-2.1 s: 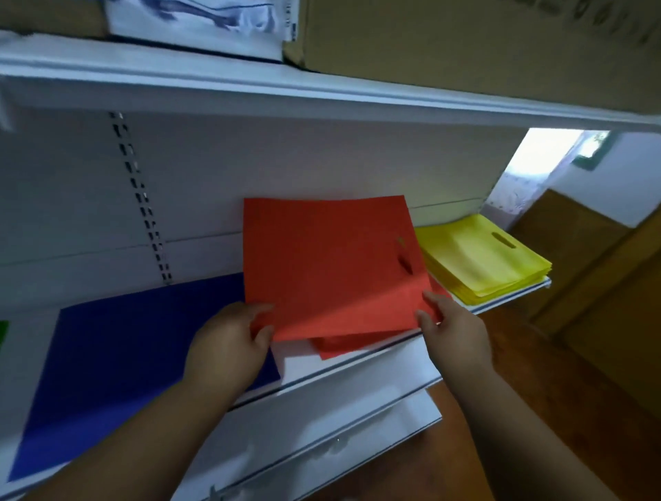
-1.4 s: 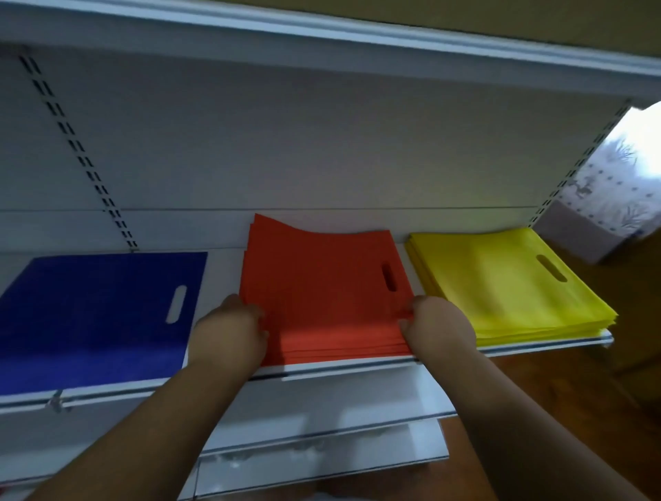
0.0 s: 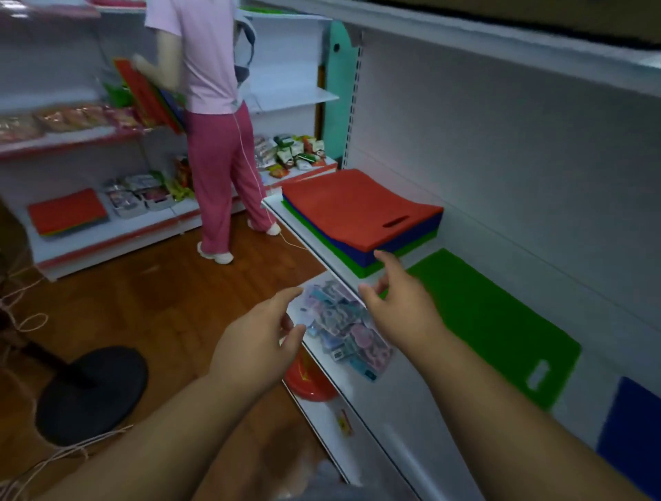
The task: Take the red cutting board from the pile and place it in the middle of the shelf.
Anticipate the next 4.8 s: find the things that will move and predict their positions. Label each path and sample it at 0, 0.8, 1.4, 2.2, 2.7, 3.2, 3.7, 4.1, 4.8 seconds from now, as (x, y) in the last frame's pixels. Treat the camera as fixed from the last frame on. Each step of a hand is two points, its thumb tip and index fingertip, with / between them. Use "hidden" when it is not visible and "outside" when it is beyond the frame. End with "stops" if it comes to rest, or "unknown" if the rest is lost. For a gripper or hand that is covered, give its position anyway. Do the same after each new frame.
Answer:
red flat bag with handle slot: (359, 206) (342, 211) (491, 326) outside outside outside outside stops
left hand: (306, 319)/(301, 279) (292, 219)/(295, 210) (373, 305)/(392, 296) outside outside outside outside (446, 488)/(443, 415) (306, 272)/(309, 245)
right hand: (362, 283)/(377, 245) (375, 264)/(379, 247) (520, 500)/(558, 458) unknown

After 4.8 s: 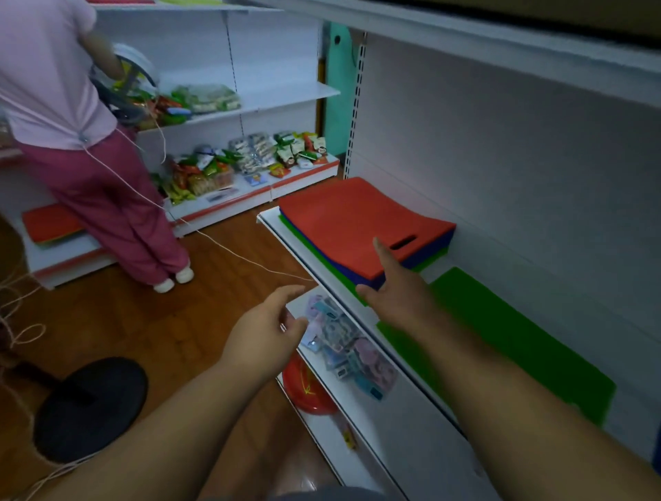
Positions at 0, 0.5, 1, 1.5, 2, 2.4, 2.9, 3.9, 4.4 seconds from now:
red flat bag with handle slot: (362, 221) (369, 255) (441, 298) outside outside hidden hidden hidden hidden
left hand: (306, 312)/(308, 281) (288, 244)/(294, 238) (323, 287)/(329, 282) outside outside outside outside outside (344, 433)/(341, 384)
right hand: (358, 282)/(378, 234) (385, 279)/(388, 273) (446, 380)/(461, 357) unknown

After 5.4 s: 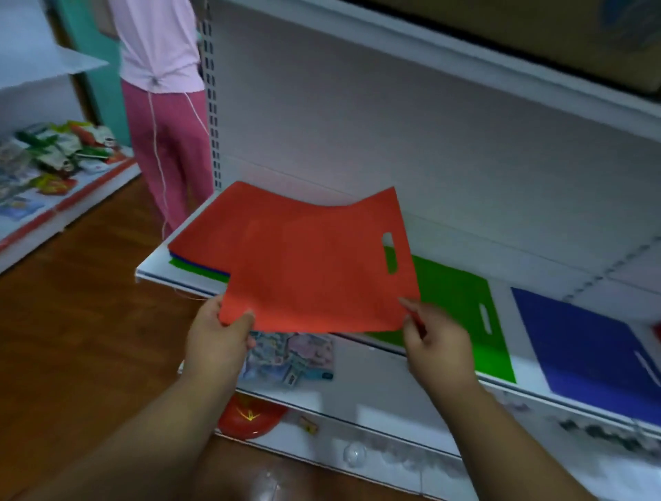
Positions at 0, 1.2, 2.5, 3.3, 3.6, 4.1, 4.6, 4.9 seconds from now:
red flat bag with handle slot: (320, 269) outside outside hidden hidden hidden outside outside
red flat bag with handle slot: (219, 227) (219, 227) (219, 227) (219, 227) (219, 227) (264, 241) (323, 269) (416, 279)
left hand: (247, 312)/(244, 300) outside outside outside/(530, 494) (396, 443)/(373, 401) (282, 338)/(257, 289) (261, 316)/(269, 301) (342, 333)/(356, 319)
right hand: (407, 319)/(399, 301) outside outside (633, 440)/(634, 373) (437, 343)/(423, 297) (329, 297)/(327, 281) (394, 305)/(396, 278) (535, 366)/(538, 339)

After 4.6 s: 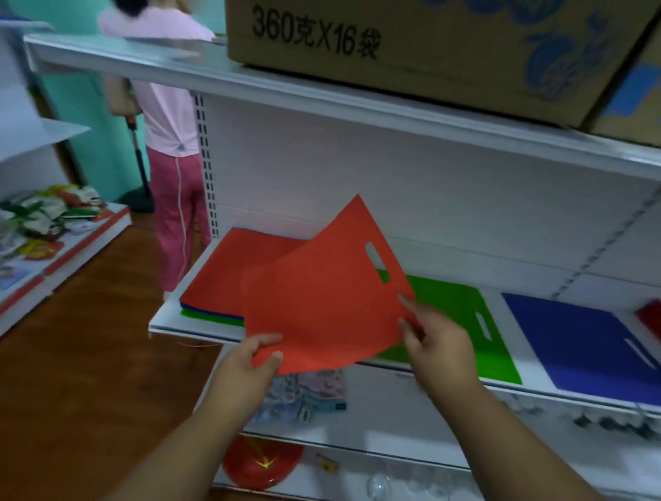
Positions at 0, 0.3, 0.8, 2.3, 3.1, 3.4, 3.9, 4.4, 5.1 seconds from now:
red flat bag with handle slot: (325, 300) (428, 298) outside outside outside stops
red flat bag with handle slot: (227, 271) (227, 271) (227, 271) (227, 271) (227, 271) (227, 271) (227, 271) (312, 295) (548, 342)
left hand: (278, 354)/(284, 337) (357, 359)/(367, 343) outside outside outside/(638, 494) outside/(502, 497) (338, 418)/(311, 390) (247, 346)/(240, 333) (516, 401)/(518, 380)
right hand: (401, 325)/(398, 299) (535, 363)/(533, 337) outside outside outside (589, 421)/(576, 350) (349, 339)/(341, 283) (371, 328)/(367, 313) outside

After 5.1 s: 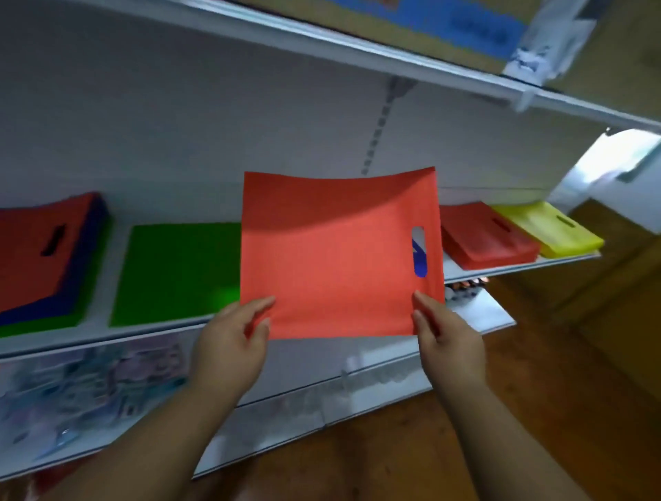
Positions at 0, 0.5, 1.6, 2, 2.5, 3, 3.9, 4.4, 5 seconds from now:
red flat bag with handle slot: (339, 256) (433, 250) (454, 243) (468, 227) stops
red flat bag with handle slot: (31, 250) (31, 250) (31, 250) (31, 250) (31, 250) (31, 250) (166, 274) (376, 285) (436, 275)
left hand: (269, 321)/(274, 300) (413, 293)/(415, 274) (471, 269)/(473, 264) (470, 272)/(465, 259) (324, 420)/(305, 397) (67, 450)/outside outside (313, 344)/(321, 327) (436, 301)/(440, 288)
right hand: (414, 315)/(413, 295) (519, 288)/(516, 274) (531, 242)/(531, 244) (495, 236)/(484, 225) (350, 314)/(329, 276) (111, 310)/(65, 250) (174, 290)/(170, 270) (467, 354)/(463, 334) (547, 302)/(549, 293)

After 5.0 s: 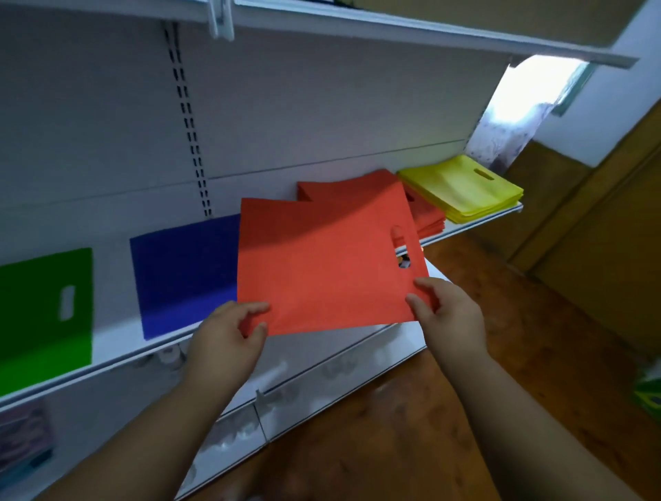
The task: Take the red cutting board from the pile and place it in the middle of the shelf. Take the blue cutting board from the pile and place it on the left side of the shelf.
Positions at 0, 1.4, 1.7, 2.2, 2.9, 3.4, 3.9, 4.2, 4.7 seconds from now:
red flat bag with handle slot: (328, 264) (366, 204) stops
blue flat bag with handle slot: outside outside outside outside outside outside (121, 255) (221, 259) (234, 266)
left hand: (264, 323)/(270, 304) (350, 245)/(337, 236) (232, 333)/(179, 299) outside outside outside outside (125, 318)/(136, 300) (174, 328)/(170, 322)
right hand: (409, 295)/(416, 280) (378, 207)/(369, 195) (253, 258)/(228, 216) outside outside outside (174, 282)/(177, 261) (283, 257)/(284, 243) (299, 262)/(303, 255)

